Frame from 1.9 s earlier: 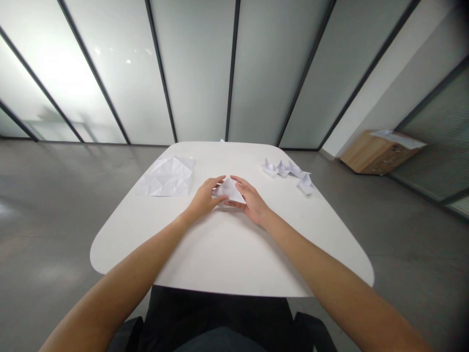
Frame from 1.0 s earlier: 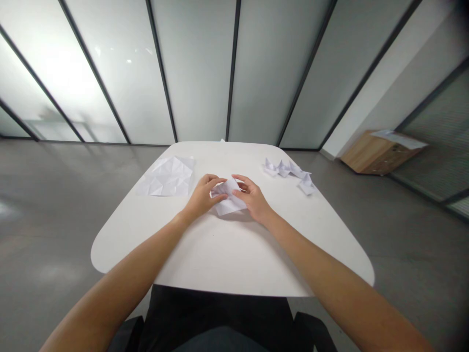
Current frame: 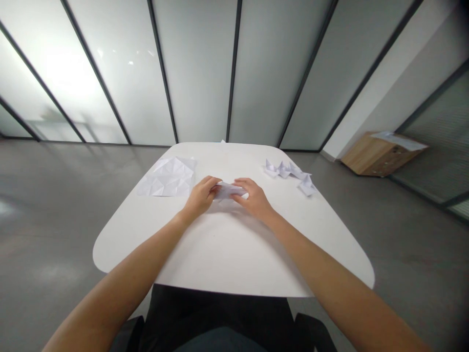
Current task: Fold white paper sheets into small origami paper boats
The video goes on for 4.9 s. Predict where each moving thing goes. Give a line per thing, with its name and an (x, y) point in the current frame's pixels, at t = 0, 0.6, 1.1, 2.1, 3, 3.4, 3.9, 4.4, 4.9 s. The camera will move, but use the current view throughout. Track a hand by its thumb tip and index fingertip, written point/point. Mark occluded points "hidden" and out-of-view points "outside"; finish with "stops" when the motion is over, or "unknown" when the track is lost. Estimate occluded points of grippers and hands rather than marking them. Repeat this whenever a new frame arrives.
white origami paper: (229, 191) (225, 188) (222, 192) (231, 183) (218, 186) (216, 195) (229, 196) (237, 199) (240, 199)
left hand: (216, 188)/(222, 185) (223, 191)/(215, 177) (225, 192)/(223, 183) (216, 188)/(230, 178) (210, 189)/(214, 173) (215, 189)/(212, 175) (222, 195)/(228, 181) (230, 209)/(239, 192) (229, 205)/(232, 196)
right hand: (232, 196)/(232, 185) (235, 188)/(238, 178) (222, 206)/(223, 183) (239, 190)/(235, 175) (221, 196)/(219, 185) (233, 185)/(226, 181) (237, 183)/(231, 183) (240, 190)/(238, 179) (239, 188)/(238, 186)

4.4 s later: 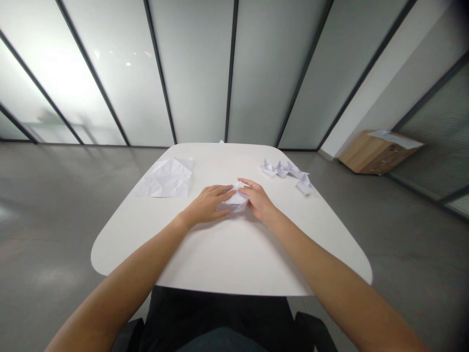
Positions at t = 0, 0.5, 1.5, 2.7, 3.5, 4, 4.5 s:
white origami paper: (236, 198) (239, 199) (228, 195) (227, 197) (223, 185) (209, 181) (161, 174)
left hand: (229, 209)/(238, 192) (227, 205)/(231, 196) (228, 193)/(224, 192) (218, 180)/(220, 185) (188, 170)/(189, 172) (177, 169)/(177, 172) (144, 172)/(140, 171)
right hand: (238, 190)/(237, 179) (238, 188)/(236, 185) (238, 188)/(237, 189) (239, 180)/(244, 191) (258, 172)/(262, 182) (260, 174)/(258, 182) (253, 183)/(252, 186)

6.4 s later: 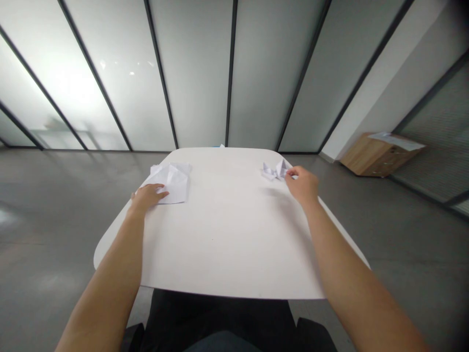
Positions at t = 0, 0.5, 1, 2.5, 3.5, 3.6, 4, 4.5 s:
white origami paper: (292, 174) (228, 199) (228, 202) (225, 197) (229, 187) (226, 187) (220, 189) (227, 193)
right hand: (288, 177)/(286, 175) (236, 200)/(232, 199) (226, 207)/(229, 189) (230, 197)/(230, 200) (233, 188)/(234, 185) (231, 188)/(232, 185) (224, 188)/(225, 189) (230, 190)/(230, 188)

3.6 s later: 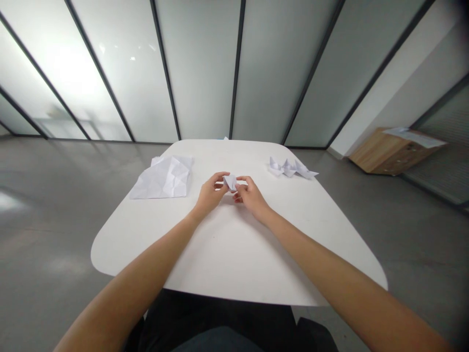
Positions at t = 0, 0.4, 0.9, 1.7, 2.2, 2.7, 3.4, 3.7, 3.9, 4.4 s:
white origami paper: (230, 183) (224, 185) (231, 189) (237, 193) (233, 189) (232, 185) (231, 187) (241, 184) (241, 187) (237, 188)
left hand: (230, 185)/(230, 175) (220, 186)/(223, 178) (228, 192)/(230, 185) (229, 196)/(234, 192) (228, 189)/(228, 185) (226, 182)/(224, 174) (220, 188)/(226, 179) (228, 194)/(236, 183) (230, 191)/(236, 185) (232, 194)/(231, 182)
right hand: (235, 184)/(236, 181) (228, 184)/(229, 185) (235, 186)/(235, 183) (243, 183)/(239, 182) (242, 182)/(234, 183) (237, 186)/(238, 183) (236, 185)/(231, 186) (250, 178)/(237, 183) (247, 180)/(237, 185) (243, 182)/(239, 181)

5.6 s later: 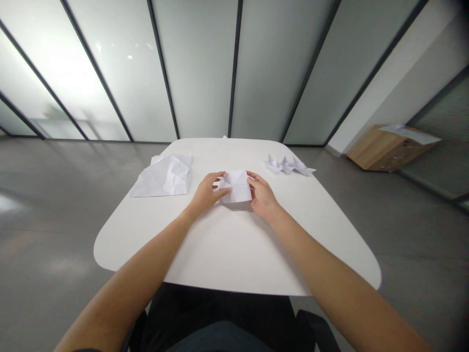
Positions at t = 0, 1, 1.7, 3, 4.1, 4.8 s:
left hand: (229, 190)/(225, 174) (224, 184)/(222, 175) (217, 178)/(214, 172) (225, 187)/(223, 175) (228, 181)/(228, 175) (238, 191)/(229, 181)
right hand: (246, 178)/(246, 172) (239, 185)/(238, 179) (239, 178)/(233, 182) (240, 184)/(237, 177) (237, 184)/(238, 175) (229, 189)/(233, 185)

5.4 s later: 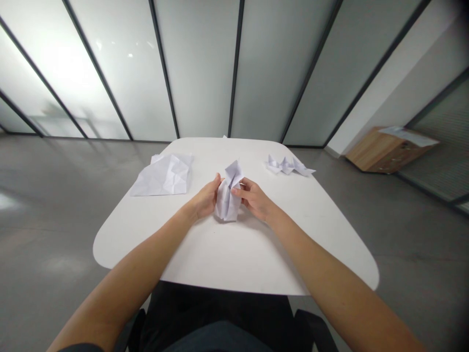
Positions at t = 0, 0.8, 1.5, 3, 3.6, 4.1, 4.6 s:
white origami paper: (229, 193) (230, 181) (224, 173) (150, 158) (158, 165) (162, 172) (162, 172)
left hand: (225, 177)/(234, 187) (222, 175)/(217, 180) (190, 163)/(189, 168) (153, 169)/(146, 163) (156, 170)/(147, 165) unknown
right hand: (231, 192)/(233, 187) (237, 184)/(237, 178) (260, 171)/(262, 182) (264, 174)/(262, 172) (261, 176)/(260, 174) stops

